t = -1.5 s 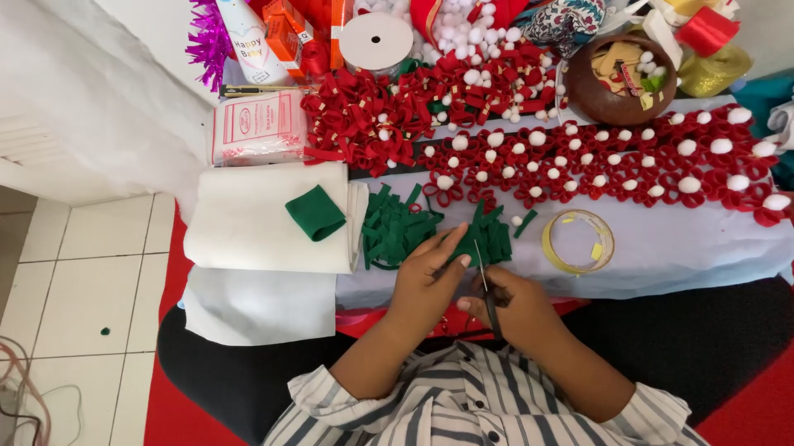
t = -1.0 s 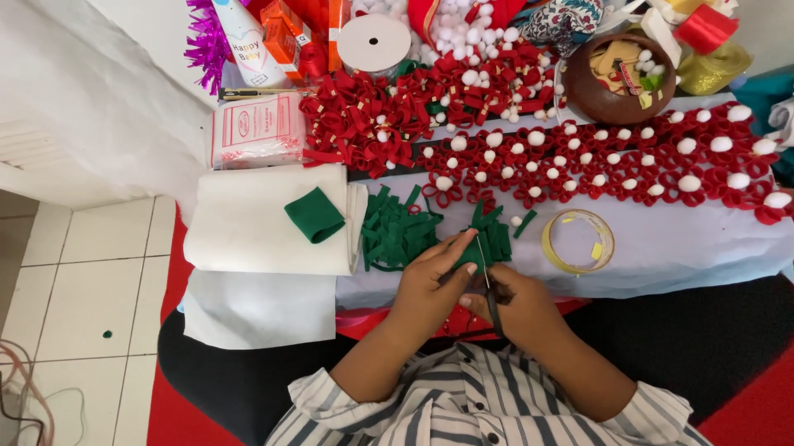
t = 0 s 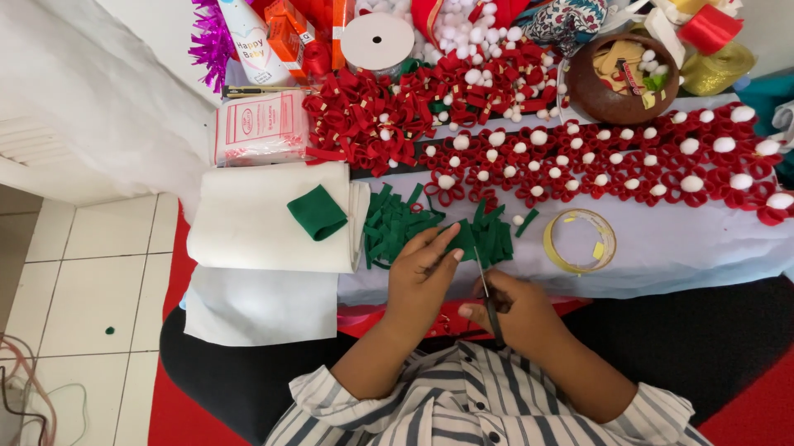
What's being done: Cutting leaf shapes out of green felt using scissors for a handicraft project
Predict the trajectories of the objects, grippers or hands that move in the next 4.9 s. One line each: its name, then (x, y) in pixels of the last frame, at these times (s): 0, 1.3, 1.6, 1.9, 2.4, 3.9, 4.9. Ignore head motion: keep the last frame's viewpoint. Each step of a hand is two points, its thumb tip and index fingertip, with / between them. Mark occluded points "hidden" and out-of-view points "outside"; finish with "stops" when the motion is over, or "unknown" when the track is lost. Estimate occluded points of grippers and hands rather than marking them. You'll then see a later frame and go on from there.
small green felt piece: (460, 243) (460, 247) (465, 252) (468, 255) (469, 254) (463, 254) (468, 259)
left hand: (457, 251)/(453, 222) (466, 257)/(458, 224) (472, 263)/(467, 229) (476, 268)/(471, 232) (477, 266)/(470, 228) (467, 263)/(466, 226) (474, 272)/(472, 233)

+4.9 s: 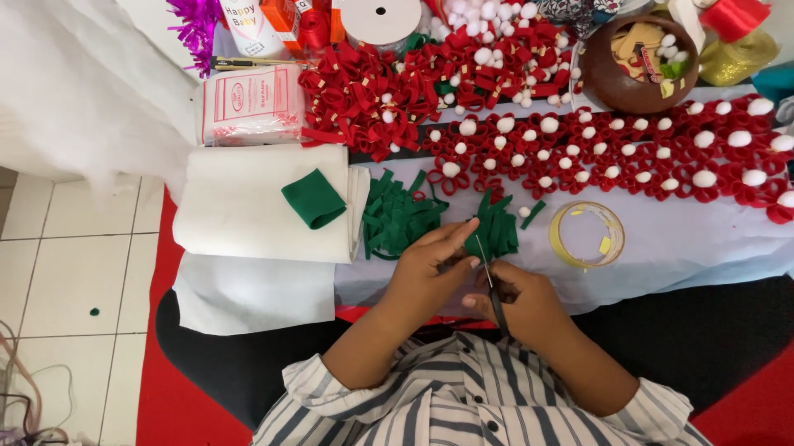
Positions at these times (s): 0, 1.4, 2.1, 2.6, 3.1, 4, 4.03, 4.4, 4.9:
black-handled scissors: (491, 289) (490, 289) (487, 291) (488, 287) (490, 282) (487, 287) (487, 286) (488, 281) (516, 274)
left hand: (478, 259)/(478, 218) (458, 242)/(464, 219) (469, 249)/(471, 221) (471, 250)/(470, 220) (477, 258)/(478, 220) (463, 243)/(460, 204) (463, 243)/(461, 205) (469, 248)/(468, 205) (475, 236)/(478, 202)
right hand: (465, 292)/(481, 291) (465, 294)/(478, 286) (462, 296)/(477, 294) (463, 295)/(477, 293) (463, 288)/(480, 288) (461, 295)/(478, 294) (461, 293)/(478, 294) (465, 298)/(478, 291) (492, 299)/(495, 280)

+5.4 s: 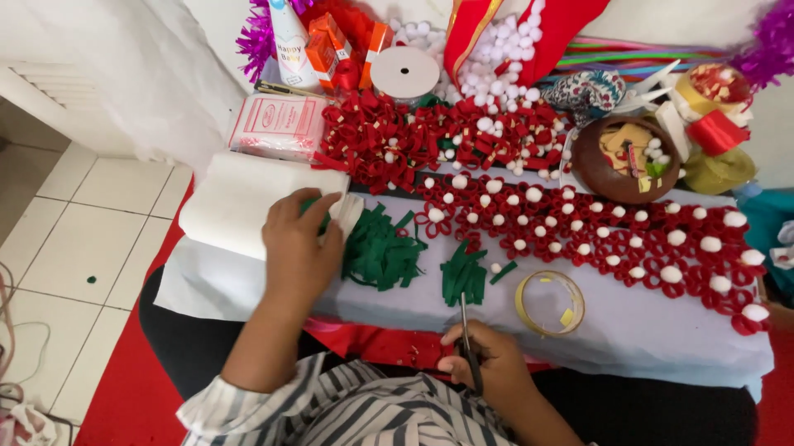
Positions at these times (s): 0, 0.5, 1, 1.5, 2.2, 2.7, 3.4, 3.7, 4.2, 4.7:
black-handled scissors: (468, 346) (460, 341) (473, 334) (504, 328) (491, 335) (495, 334) (502, 337) (520, 322) (510, 331) (523, 330)
folded green felt sheet: (315, 214) (314, 219) (421, 272) (480, 311) (477, 310) (478, 311) (482, 300) (471, 304) (448, 279) (425, 254)
left hand: (334, 228)/(337, 196) (302, 221)/(276, 192) (410, 276)/(411, 235) (473, 329)/(480, 295) (462, 329)/(478, 300) (452, 329)/(459, 320) (457, 327)/(455, 312) (432, 304)/(437, 279) (433, 303)/(436, 267) (419, 281)/(422, 260)
right hand: (439, 365)/(447, 347) (433, 359)/(440, 343) (446, 351)/(450, 334) (478, 332)/(482, 326) (470, 337)/(469, 329) (470, 336)/(470, 326) (477, 330)/(476, 320) (500, 327)/(498, 306) (486, 330)/(489, 320) (503, 329)/(503, 319)

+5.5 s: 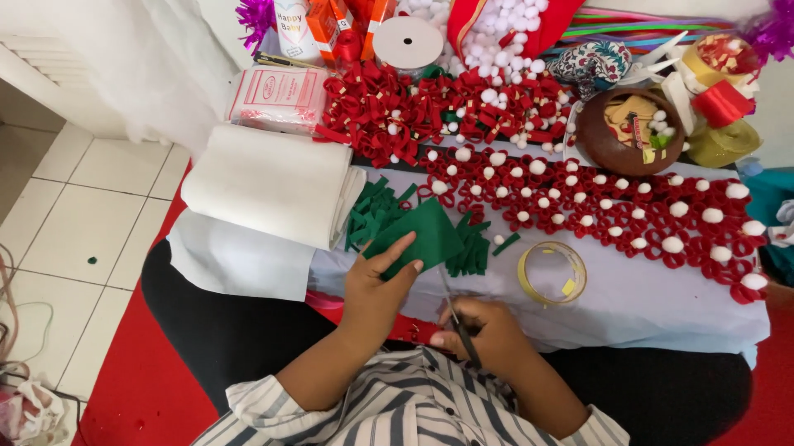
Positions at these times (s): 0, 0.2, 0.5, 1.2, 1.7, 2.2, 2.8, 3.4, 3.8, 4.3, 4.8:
black-handled scissors: (455, 318) (451, 355) (452, 356) (466, 330) (490, 277) (475, 274) (495, 246) (512, 257) (523, 261) (495, 293) (486, 290)
folded green felt sheet: (419, 237) (422, 248) (424, 261) (428, 245) (422, 248) (410, 250) (405, 249) (415, 243) (436, 248) (461, 256) (458, 255)
left hand: (418, 269)/(416, 239) (409, 275)/(420, 243) (409, 283)/(423, 253) (419, 274)/(421, 246) (409, 273)/(409, 245) (397, 268)/(403, 239) (393, 264)/(400, 240) (404, 260)/(412, 237) (415, 256)/(434, 234) (443, 249)/(476, 245) (442, 252)/(472, 245)
right hand: (434, 343)/(444, 332) (424, 374)/(438, 355) (426, 376)/(440, 355) (439, 351)/(448, 334) (471, 279)/(487, 267) (466, 270)/(484, 257) (475, 267)/(482, 247) (495, 265)/(501, 251) (495, 264)/(502, 250) (468, 286)/(471, 275) (466, 291)/(469, 272)

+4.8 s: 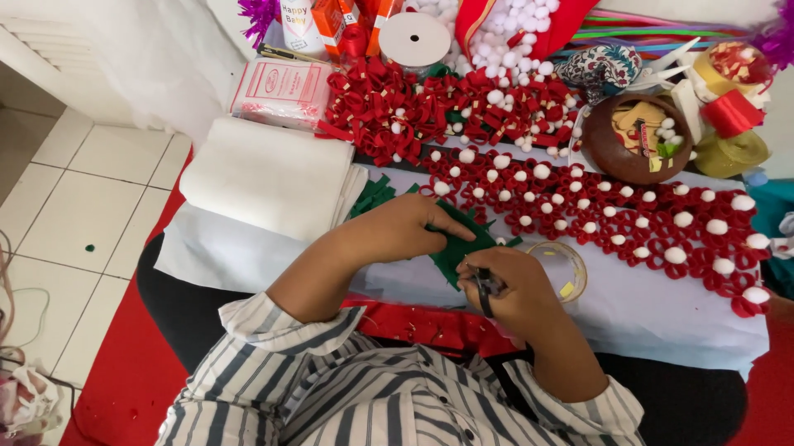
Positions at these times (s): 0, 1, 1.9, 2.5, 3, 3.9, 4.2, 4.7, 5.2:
black-handled scissors: (481, 284) (506, 252) (468, 285) (464, 282) (459, 276) (463, 270) stops
folded green felt sheet: (454, 247) (443, 227) (450, 218) (451, 222) (449, 219) (458, 231) (457, 234) (455, 243) (452, 247)
left hand: (438, 242)/(469, 236) (413, 244)/(441, 201) (444, 246)/(433, 190) (442, 249)/(431, 191) (441, 249)/(428, 190) (449, 262)/(442, 203) (449, 263)/(445, 206) (449, 273)/(448, 213) (448, 276)/(447, 214)
right hand: (461, 284)/(465, 265) (498, 260)/(500, 244) (441, 305)/(454, 290) (438, 296)/(454, 287) (434, 295)/(448, 281) (434, 281)/(452, 284) (427, 279)/(451, 284) (435, 284)/(467, 297) (437, 282)/(467, 297)

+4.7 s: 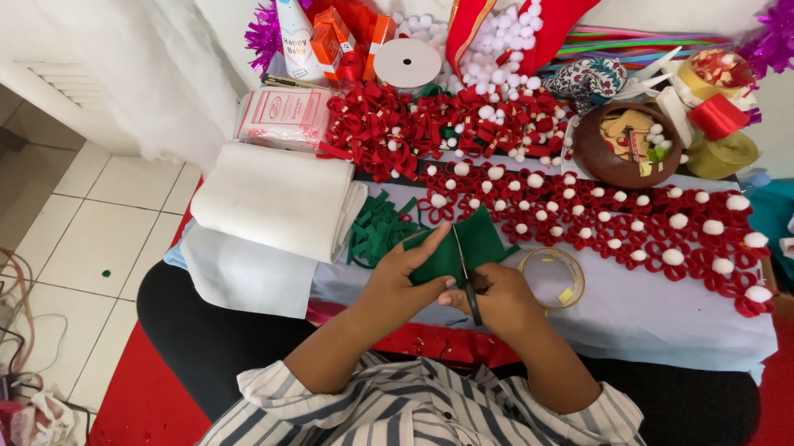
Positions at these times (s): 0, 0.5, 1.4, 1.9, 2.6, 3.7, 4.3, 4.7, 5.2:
black-handled scissors: (466, 276) (465, 277) (470, 285) (493, 247) (514, 260) (487, 271) (489, 291) (492, 279) (512, 265)
folded green felt sheet: (452, 249) (448, 253) (424, 252) (406, 243) (408, 232) (443, 259) (433, 255) (438, 265) (442, 266)
green felt offcut square: hidden hidden (467, 247) (467, 247) (471, 245) (458, 252) (444, 265) (455, 261) (468, 259)
left hand: (447, 279)/(443, 220) (446, 281)/(443, 221) (431, 273)/(433, 226) (405, 250)/(423, 228) (408, 248)/(418, 230) (462, 274)/(453, 225) (426, 255)/(432, 245) (433, 262)/(434, 261) (433, 265)/(432, 264)
right hand: (436, 291)/(468, 303) (438, 289)/(469, 303) (450, 302)/(461, 299) (480, 255)/(494, 237) (488, 257)/(501, 240) (468, 266)/(476, 251) (465, 278)/(468, 276) (480, 262)/(483, 249) (470, 270)/(486, 245)

